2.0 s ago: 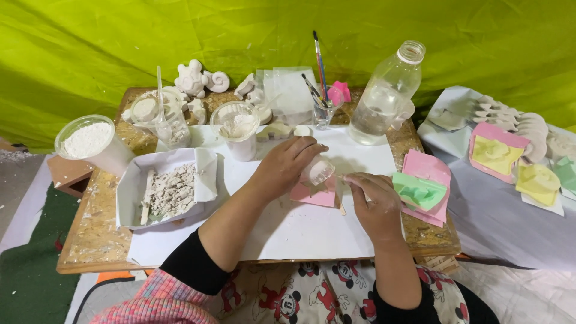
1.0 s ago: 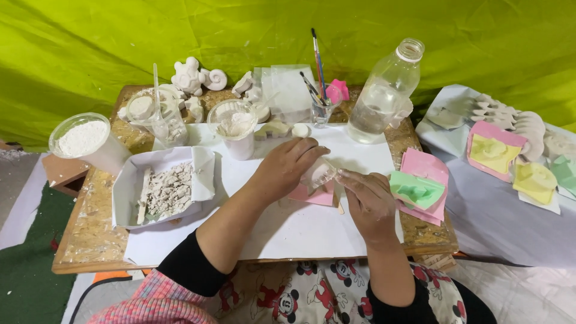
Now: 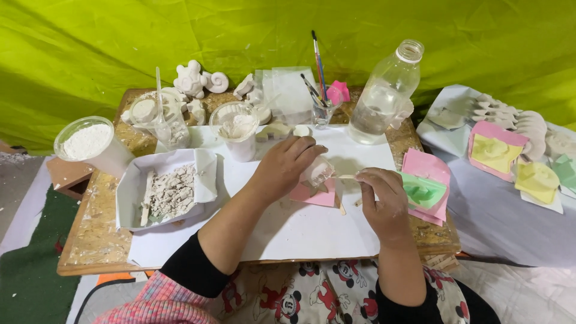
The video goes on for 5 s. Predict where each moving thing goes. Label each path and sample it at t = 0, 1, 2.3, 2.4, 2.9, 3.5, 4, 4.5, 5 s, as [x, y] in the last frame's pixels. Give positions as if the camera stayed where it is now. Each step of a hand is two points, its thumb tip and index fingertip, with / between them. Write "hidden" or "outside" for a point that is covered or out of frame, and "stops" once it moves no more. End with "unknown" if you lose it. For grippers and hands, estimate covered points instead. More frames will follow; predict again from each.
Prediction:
small clear plastic cup: [318, 171] [305, 156] [315, 166] [319, 167] [321, 169] [318, 165] [319, 167] [320, 169] [321, 171]
left hand: [308, 155]/[323, 148] [292, 154]/[308, 137] [305, 174]/[319, 150] [307, 174]/[322, 153] [307, 174]/[325, 152] [305, 165]/[321, 146] [304, 156]/[324, 144] [308, 154]/[324, 145] [310, 154]/[326, 147]
right hand: [363, 176]/[356, 177] [359, 179]/[353, 181] [360, 177]/[356, 180] [357, 174]/[353, 176] [347, 181]/[337, 182] [351, 180]/[341, 177] stops

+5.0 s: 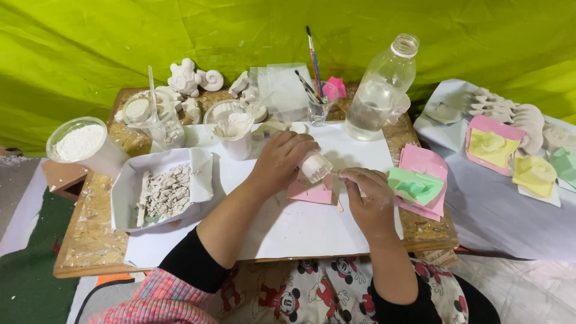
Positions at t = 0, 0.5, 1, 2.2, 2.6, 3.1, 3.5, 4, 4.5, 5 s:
left hand: [304, 151]/[319, 143] [304, 153]/[318, 145] [300, 153]/[315, 143] [287, 151]/[307, 136] [293, 160]/[314, 148] [308, 157]/[316, 152] [298, 152]/[310, 145] [299, 158]/[314, 150] [294, 165]/[308, 148] [297, 160]/[311, 149]
right hand: [344, 175]/[339, 174] [350, 175]/[346, 175] [354, 175]/[350, 173] [354, 177]/[350, 175] [347, 179]/[345, 179] [353, 180]/[348, 181] [360, 182]/[353, 181] [354, 181]/[347, 179] [357, 182]/[350, 181] [352, 180]/[347, 182]

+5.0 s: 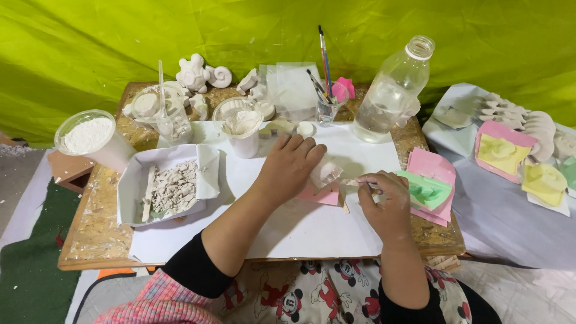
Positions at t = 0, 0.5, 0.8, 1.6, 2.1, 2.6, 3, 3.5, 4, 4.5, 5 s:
small clear plastic cup: [325, 173] [318, 165] [316, 161] [300, 131] [299, 137] [300, 139] [308, 148] [326, 171] stops
plaster-coated wooden stirring stick: [352, 183] [344, 176] [342, 179] [335, 181] [335, 179] [334, 179] [356, 166] [343, 178] [338, 178] stops
left hand: [306, 159]/[321, 149] [297, 166]/[315, 145] [296, 163]/[314, 140] [312, 146]/[301, 127] [313, 155]/[300, 132] [310, 159]/[300, 128] [307, 166]/[303, 132] [313, 181]/[323, 152] [315, 185]/[329, 155] stops
right hand: [361, 182]/[356, 184] [362, 177]/[355, 176] [360, 178]/[354, 178] [352, 181]/[347, 182] [352, 182]/[348, 182] [351, 181]/[346, 183] [378, 176]/[374, 176] [353, 180]/[355, 178] [348, 183]/[346, 190] [349, 184]/[342, 191] [350, 186]/[343, 195]

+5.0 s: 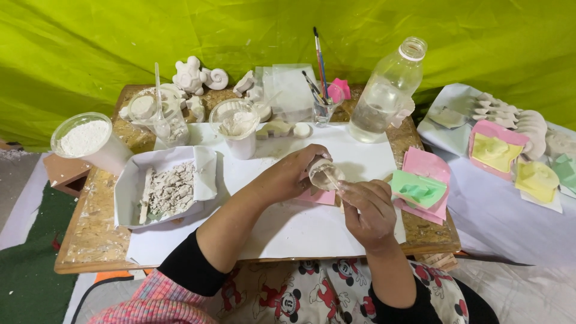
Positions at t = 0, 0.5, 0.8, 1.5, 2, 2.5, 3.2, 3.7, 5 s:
small clear plastic cup: [323, 174] [325, 174] [324, 173] [324, 176] [325, 170] [323, 169] [324, 171] [326, 168] [300, 135]
plaster-coated wooden stirring stick: [332, 179] [338, 179] [338, 180] [336, 182] [341, 171] [340, 180] [339, 180] [347, 171] [331, 178]
left hand: [313, 183]/[326, 155] [311, 182]/[326, 155] [312, 177]/[324, 153] [309, 173]/[325, 156] [314, 153]/[327, 146] [320, 156]/[331, 145] [318, 157]/[333, 147] [315, 153]/[332, 146] [295, 149]/[291, 117]
right hand: [346, 186]/[339, 195] [350, 181]/[344, 189] [350, 183]/[346, 188] [349, 184]/[344, 191] [352, 176]/[345, 177] [343, 183]/[344, 183] [341, 187]/[341, 184] [359, 173]/[351, 176] [357, 177]/[345, 177]

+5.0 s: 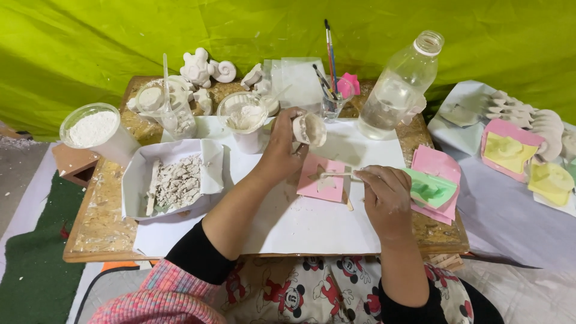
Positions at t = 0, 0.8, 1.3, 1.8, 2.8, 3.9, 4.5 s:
small clear plastic cup: [309, 130] [304, 128] [303, 128] [307, 128] [316, 136] [300, 137] [298, 143]
plaster-coated wooden stirring stick: [339, 175] [338, 175] [338, 174] [339, 174] [356, 169] hidden [304, 140]
left hand: [303, 144]/[300, 111] [317, 142]/[299, 123] [316, 143]/[299, 123] [315, 146]/[296, 126] [317, 154]/[311, 127] [303, 150]/[294, 129] [305, 154]/[289, 136]
right hand: [366, 174]/[354, 173] [365, 175]/[352, 176] [366, 175]/[353, 178] [367, 175]/[354, 178] [382, 172]/[373, 176] [346, 186]/[353, 171] [339, 194]/[344, 183]

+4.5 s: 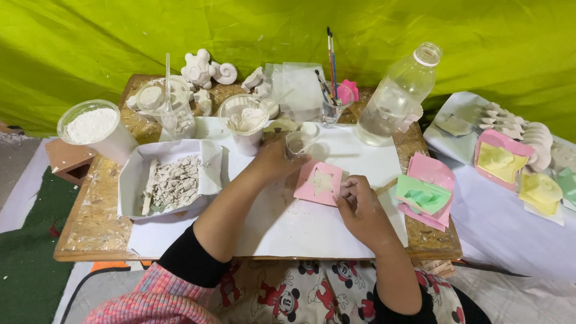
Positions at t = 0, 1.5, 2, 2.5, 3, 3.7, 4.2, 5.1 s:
square pink star mold: [319, 183] [323, 191] [323, 191] [322, 189] [331, 191] stops
green silicone mold: [422, 194] [422, 194] [422, 194] [422, 194] [436, 195] [389, 173] [384, 175] [384, 175]
flat pink silicone mold: [430, 176] [430, 176] [430, 176] [430, 176] [430, 176] [430, 176] [430, 176] [446, 178]
left hand: [306, 157]/[290, 138] [296, 179]/[289, 188] [293, 180]/[288, 189] [293, 177]/[288, 190] [303, 176]/[297, 188] [301, 171]/[296, 185] [301, 172]/[294, 186] [303, 171]/[297, 183]
right hand: [338, 197]/[343, 187] [351, 191]/[350, 186] [353, 189]/[352, 183] [349, 189]/[351, 183] [411, 208]/[426, 194] [389, 197]/[391, 182] [439, 204]/[458, 208] [449, 198]/[468, 191]

